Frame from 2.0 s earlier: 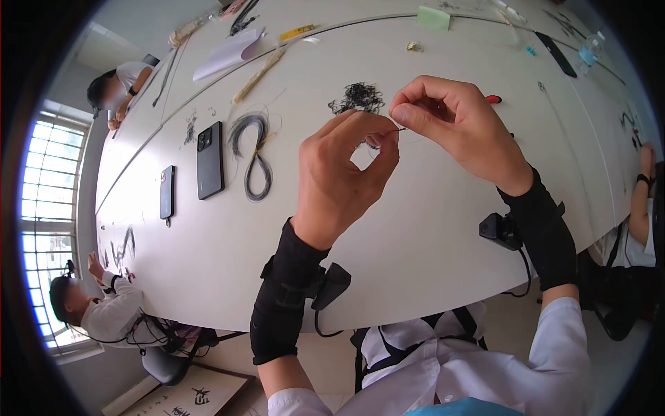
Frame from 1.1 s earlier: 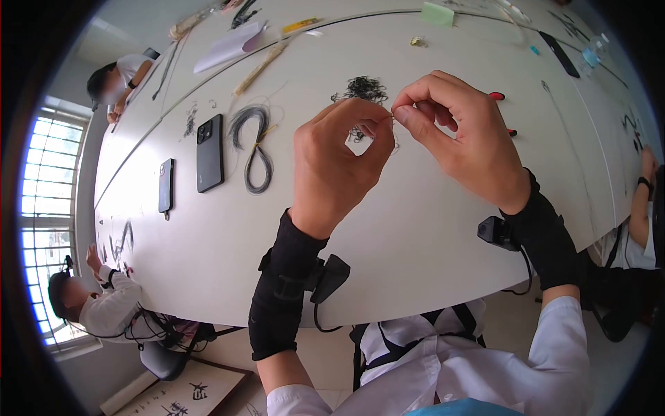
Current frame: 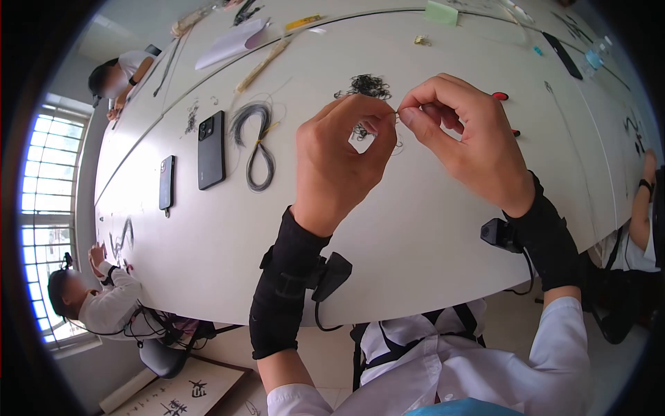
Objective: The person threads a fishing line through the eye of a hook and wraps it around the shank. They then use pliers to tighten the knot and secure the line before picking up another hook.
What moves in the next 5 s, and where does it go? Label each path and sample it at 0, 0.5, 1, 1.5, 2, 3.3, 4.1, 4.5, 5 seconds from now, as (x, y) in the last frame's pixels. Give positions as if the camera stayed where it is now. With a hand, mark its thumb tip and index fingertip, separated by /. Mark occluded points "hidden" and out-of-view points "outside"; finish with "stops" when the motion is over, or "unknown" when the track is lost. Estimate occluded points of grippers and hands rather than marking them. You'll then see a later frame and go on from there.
thin strand of fishing line: hidden hidden (394, 152) (398, 151) (395, 154) (395, 157) (401, 158) (412, 163) (444, 175)
left hand: (386, 123)/(384, 116) (395, 126)/(393, 118) (384, 112)/(376, 111) (384, 110)/(383, 100) (385, 111)/(383, 114) (380, 109)/(392, 114) (402, 116)/(400, 122) (383, 105)/(387, 113) (381, 106)/(388, 115)
right hand: (407, 117)/(411, 110) (408, 107)/(404, 112) (401, 111)/(391, 109) (404, 105)/(403, 108) (402, 112)/(401, 111) (403, 127)/(402, 138) (408, 109)/(405, 107) (402, 116)/(394, 124) (400, 109)/(395, 117)

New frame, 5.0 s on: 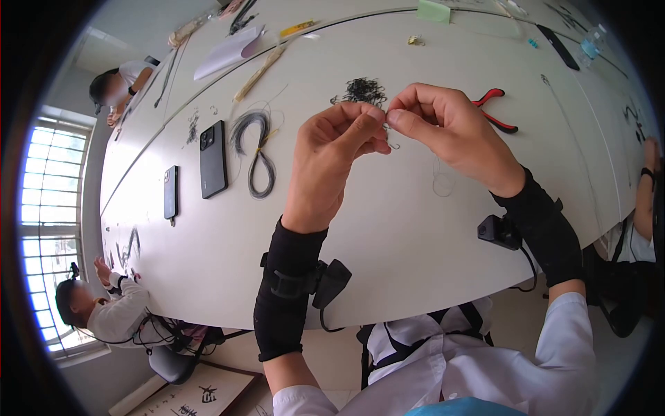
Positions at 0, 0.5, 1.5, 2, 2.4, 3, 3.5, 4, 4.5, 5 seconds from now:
red and black pliers: (484, 109) (484, 109) (479, 106) (487, 118) (447, 115) (437, 133) (480, 85) (562, 76) (442, 140) (486, 95)
small fishing hook: (386, 118) (386, 115) (381, 114) (383, 115) (394, 119) (391, 116) (393, 121) (394, 121) stops
thin strand of fishing line: (441, 177) (440, 177) (425, 167) (423, 170) (428, 171) (426, 171) (418, 86) (436, 110) (485, 118) (431, 84)
left hand: (374, 111)/(382, 119) (368, 109)/(382, 116) (376, 111)/(381, 117) (379, 111)/(383, 121) (390, 116)/(389, 124) (388, 117)/(389, 124) (392, 116)/(392, 127) stops
right hand: (394, 114)/(390, 121) (395, 116)/(394, 124) (481, 113)/(477, 91) (488, 138)/(498, 114) (454, 126)/(457, 118) (443, 143)/(447, 135) (485, 91)/(487, 101) (560, 73)/(555, 90) (447, 139)/(445, 164) (496, 90)/(484, 117)

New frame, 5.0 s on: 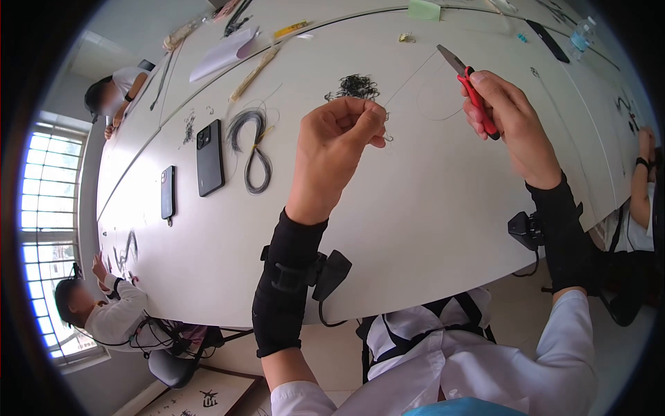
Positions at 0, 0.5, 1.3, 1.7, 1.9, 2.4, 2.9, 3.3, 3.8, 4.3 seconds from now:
red and black pliers: (468, 80) (506, 70) (494, 112) (496, 121) (523, 129) (409, 100) (402, 114) (399, 113) (405, 92) (409, 78)
small fishing hook: (386, 111) (383, 111) (370, 101) (369, 100) (366, 98) (367, 96) (362, 93) (361, 93) (363, 95) (392, 101)
thin strand of fishing line: (416, 73) (444, 64) (442, 107) (444, 108) (444, 111) (451, 81) (449, 93) (448, 93) (451, 83) (451, 82)
left hand: (382, 106)/(383, 117) (380, 109)/(382, 118) (357, 100)/(376, 105) (354, 99)/(370, 109) (351, 96)/(367, 106) (357, 99)/(369, 107) (359, 95)/(361, 99) (357, 97)/(359, 101) (354, 97)/(364, 100) (375, 105)/(382, 98)
right hand: (477, 75)/(468, 102) (514, 62)/(501, 83) (497, 110)/(495, 127) (503, 123)/(503, 138) (527, 129)/(530, 140) (413, 99)/(409, 130) (407, 112)/(399, 145) (402, 115)/(399, 146) (400, 103)/(392, 118) (408, 100)/(392, 100)

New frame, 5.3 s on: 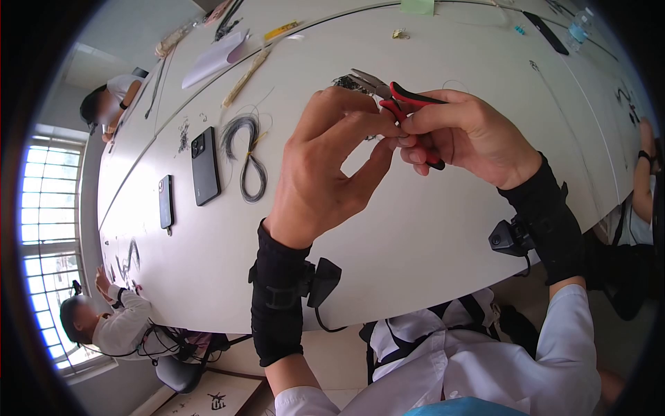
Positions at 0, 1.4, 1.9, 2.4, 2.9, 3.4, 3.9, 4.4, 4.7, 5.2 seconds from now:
red and black pliers: (397, 102) (374, 112) (372, 115) (373, 115) (404, 77) (407, 71) (407, 75) stops
small fishing hook: (399, 127) (330, 92) (328, 94) (331, 96) (389, 114) (392, 110) (389, 107) (387, 112) (387, 106) (387, 104)
thin strand of fishing line: (451, 82) (441, 94) (440, 96) (439, 95) hidden hidden hidden hidden hidden hidden
left hand: (383, 141)/(392, 131) (323, 99)/(318, 100) (325, 101)/(323, 104) (329, 100)/(325, 102) (374, 117)/(375, 109) (385, 114)/(384, 115) (377, 112)/(386, 113) (373, 111)/(385, 113) (375, 110)/(387, 111) (375, 108)/(387, 107)
right hand: (413, 122)/(385, 121) (377, 119)/(383, 144) (375, 125)/(382, 140) (377, 121)/(385, 140) (402, 102)/(386, 99) (400, 99)/(388, 91) (399, 103)/(390, 85) stops

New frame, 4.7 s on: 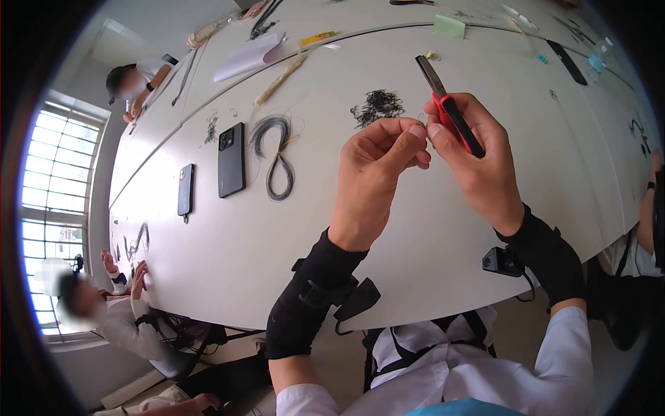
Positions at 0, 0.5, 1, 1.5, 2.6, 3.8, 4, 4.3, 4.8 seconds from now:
red and black pliers: (444, 103) (446, 106) (450, 103) (432, 114) (421, 128) (436, 108) (440, 117) (466, 186) (465, 205)
small fishing hook: (425, 127) (425, 125) (417, 119) (377, 104) (386, 111) (420, 130) (420, 135) (379, 183) (392, 212)
thin strand of fishing line: hidden hidden hidden hidden hidden hidden hidden (481, 144) (486, 161)
left hand: (415, 129)/(424, 131) (415, 128)/(424, 128) (410, 122)/(416, 127) (372, 105)/(376, 110) (383, 117)/(381, 118) (406, 130)/(414, 132) (407, 133)/(413, 140) (373, 179)/(378, 183) (389, 214)/(389, 208)
right hand: (436, 126)/(430, 110) (436, 123)/(430, 109) (447, 116)/(434, 107) (441, 110)/(427, 132) (427, 118)/(427, 151) (430, 129)/(422, 124) (435, 138)/(431, 136) (468, 200)/(473, 184) (467, 221)/(462, 200)

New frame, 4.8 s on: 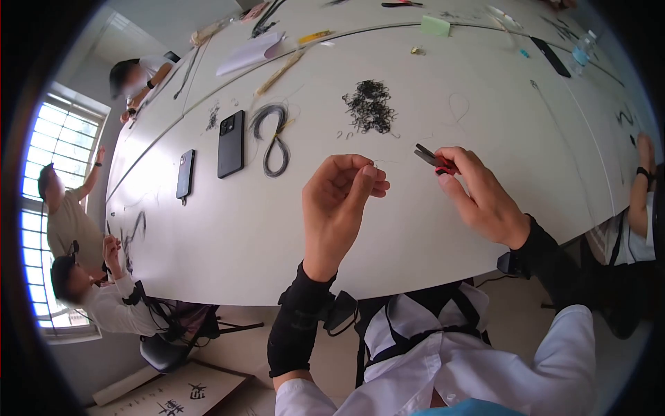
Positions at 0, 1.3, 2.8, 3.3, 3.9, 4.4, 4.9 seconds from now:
red and black pliers: (444, 166) (403, 165) (410, 151) (410, 151) (407, 151) (403, 162) (396, 163)
small fishing hook: (375, 166) (380, 152) (403, 171) (402, 171) (400, 172) (376, 148) (373, 147)
left hand: (371, 167)/(372, 164) (377, 155)/(379, 157) (389, 177)/(395, 168) (386, 177)/(393, 168) (385, 178)/(392, 169) (373, 158)/(367, 156) (368, 152)/(370, 155)
right hand: (446, 180)/(441, 163) (406, 168)/(403, 180) (410, 160)/(396, 161) (408, 160)/(395, 160) (405, 158)/(394, 163) (403, 167)/(403, 175) (395, 171)/(399, 176)

